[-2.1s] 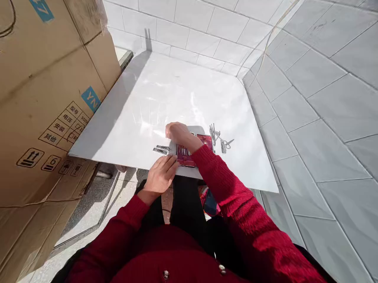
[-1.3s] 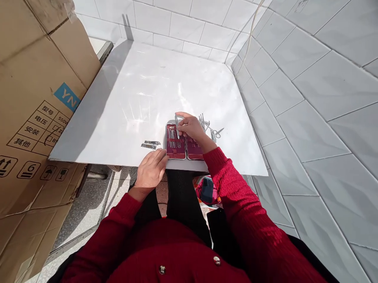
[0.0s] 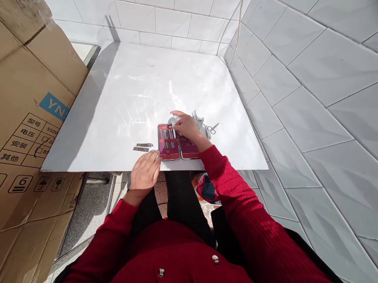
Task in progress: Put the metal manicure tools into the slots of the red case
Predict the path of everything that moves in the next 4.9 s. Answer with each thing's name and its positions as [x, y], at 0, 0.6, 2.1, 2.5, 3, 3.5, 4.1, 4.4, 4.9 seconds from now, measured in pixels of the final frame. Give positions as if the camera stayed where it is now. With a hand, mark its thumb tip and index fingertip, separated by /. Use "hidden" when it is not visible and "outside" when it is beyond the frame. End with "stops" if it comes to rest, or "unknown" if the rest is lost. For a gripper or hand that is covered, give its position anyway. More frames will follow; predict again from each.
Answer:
slim metal manicure pick: [174, 129] [175, 131] [176, 137] stops
larger silver nail clipper: [141, 149] [141, 149] [141, 149] [141, 149] [141, 149] [140, 150] [153, 149] [160, 149] [170, 148]
left hand: [156, 166]/[164, 157] [156, 165]/[165, 157] [157, 165]/[164, 157] [157, 166]/[164, 158] [157, 167]/[163, 159] [158, 167]/[163, 165] [157, 167]/[162, 168] [157, 167]/[163, 166] [158, 167]/[166, 159]
right hand: [175, 128]/[170, 113] [173, 122]/[170, 118] [180, 128]/[173, 127] [180, 128]/[173, 128] [170, 131]/[167, 131] [147, 148]/[147, 151] [147, 149]/[144, 152] [147, 150]/[145, 149] [175, 151]/[174, 150]

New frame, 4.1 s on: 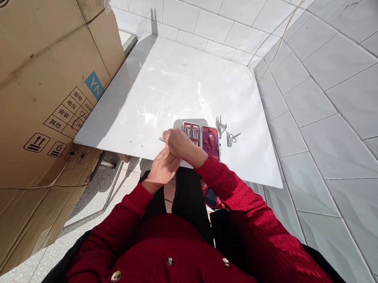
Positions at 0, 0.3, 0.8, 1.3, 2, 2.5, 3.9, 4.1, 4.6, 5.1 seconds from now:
larger silver nail clipper: [176, 143] [182, 144] [192, 146] [195, 153] [189, 154] [186, 153] hidden hidden hidden hidden
left hand: [177, 161]/[181, 162] [178, 160]/[182, 161] [178, 161]/[186, 154] [177, 160]/[186, 153] stops
right hand: [170, 142]/[165, 144] [170, 142]/[167, 141] [196, 149]/[194, 148] [202, 156]/[197, 155] [193, 154]/[191, 156] [187, 153]/[187, 157] [175, 138]/[174, 142] [174, 138]/[174, 143] [172, 139]/[173, 143] [175, 139]/[174, 141]

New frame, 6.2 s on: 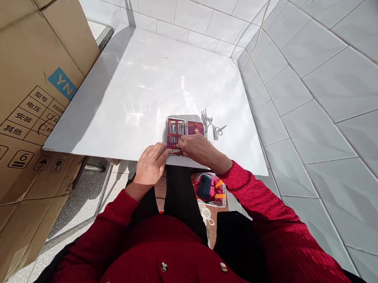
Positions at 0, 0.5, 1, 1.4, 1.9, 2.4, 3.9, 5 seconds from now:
left hand: [163, 159]/[171, 150] [164, 158]/[172, 150] [166, 159]/[176, 148] [166, 158]/[173, 146] [167, 152]/[174, 140] [168, 151]/[175, 139] [176, 115]/[177, 121] [175, 117]/[174, 122]
right hand: [182, 148]/[183, 149] [184, 147]/[185, 150] [181, 147]/[181, 150] [175, 146]/[173, 149] [174, 146]/[170, 147] [175, 144]/[172, 147] [206, 117]/[206, 122] [212, 118]/[213, 118]

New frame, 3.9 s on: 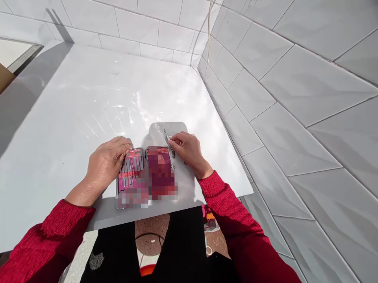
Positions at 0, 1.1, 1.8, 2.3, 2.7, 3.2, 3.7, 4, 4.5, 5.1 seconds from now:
slim metal manicure tool: [169, 140] [177, 136] [173, 149] [167, 148] [162, 160] [164, 162] [164, 164] [164, 166] hidden hidden
right hand: [170, 141]/[172, 146] [178, 140]/[179, 140] [171, 146]/[172, 150] [163, 144]/[166, 144] [157, 157]/[157, 150] [161, 157]/[160, 153] [164, 155]/[161, 156] [165, 159]/[161, 162] [186, 140]/[183, 142] [182, 138]/[185, 146]

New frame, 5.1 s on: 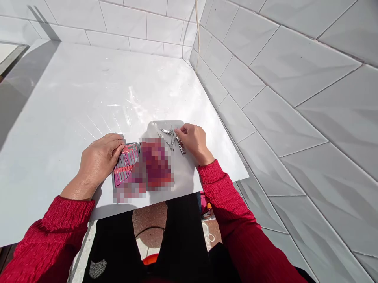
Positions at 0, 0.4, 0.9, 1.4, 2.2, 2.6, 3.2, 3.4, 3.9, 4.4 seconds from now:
long thin metal manicure tool: [175, 137] [176, 133] [177, 132] [178, 132] [175, 138] [172, 139] [162, 145] [159, 157] [156, 158] [155, 160]
left hand: [122, 145]/[126, 147] [122, 145]/[126, 150] [122, 145]/[126, 150] [123, 146]/[126, 149] [122, 145]/[126, 149] [122, 145]/[126, 148] [137, 150]/[147, 143] [146, 154]/[156, 149] [149, 156]/[156, 156] [142, 155]/[151, 153]
right hand: [176, 130]/[180, 137] [180, 132]/[180, 137] [177, 130]/[176, 132] [182, 130]/[178, 123] [176, 132]/[179, 139] [176, 137]/[177, 142] [154, 133]/[164, 142] [146, 137]/[157, 147] [145, 142]/[152, 146] [144, 149]/[142, 151]

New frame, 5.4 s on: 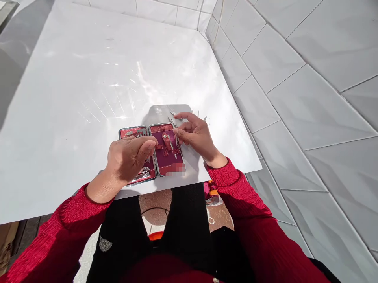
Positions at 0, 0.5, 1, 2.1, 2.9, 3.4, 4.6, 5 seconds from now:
long thin metal manicure tool: [177, 141] [176, 140] [176, 142] [175, 147] [175, 152] [176, 155] hidden hidden
small metal scissors: [202, 123] [202, 123] [202, 123] [202, 123] [202, 123] [202, 123] [199, 117] [185, 124]
left hand: [152, 143]/[155, 147] [153, 139]/[155, 147] [155, 137]/[155, 147] [155, 137]/[153, 143] [156, 138]/[153, 147] [153, 137]/[150, 144] [152, 136]/[147, 147] [152, 136]/[147, 146]
right hand: [171, 130]/[174, 119] [169, 131]/[171, 122] [170, 132]/[170, 127] [171, 134]/[164, 130] [167, 134]/[165, 137] [167, 136]/[169, 141] [197, 117]/[195, 123] [182, 118]/[184, 125]

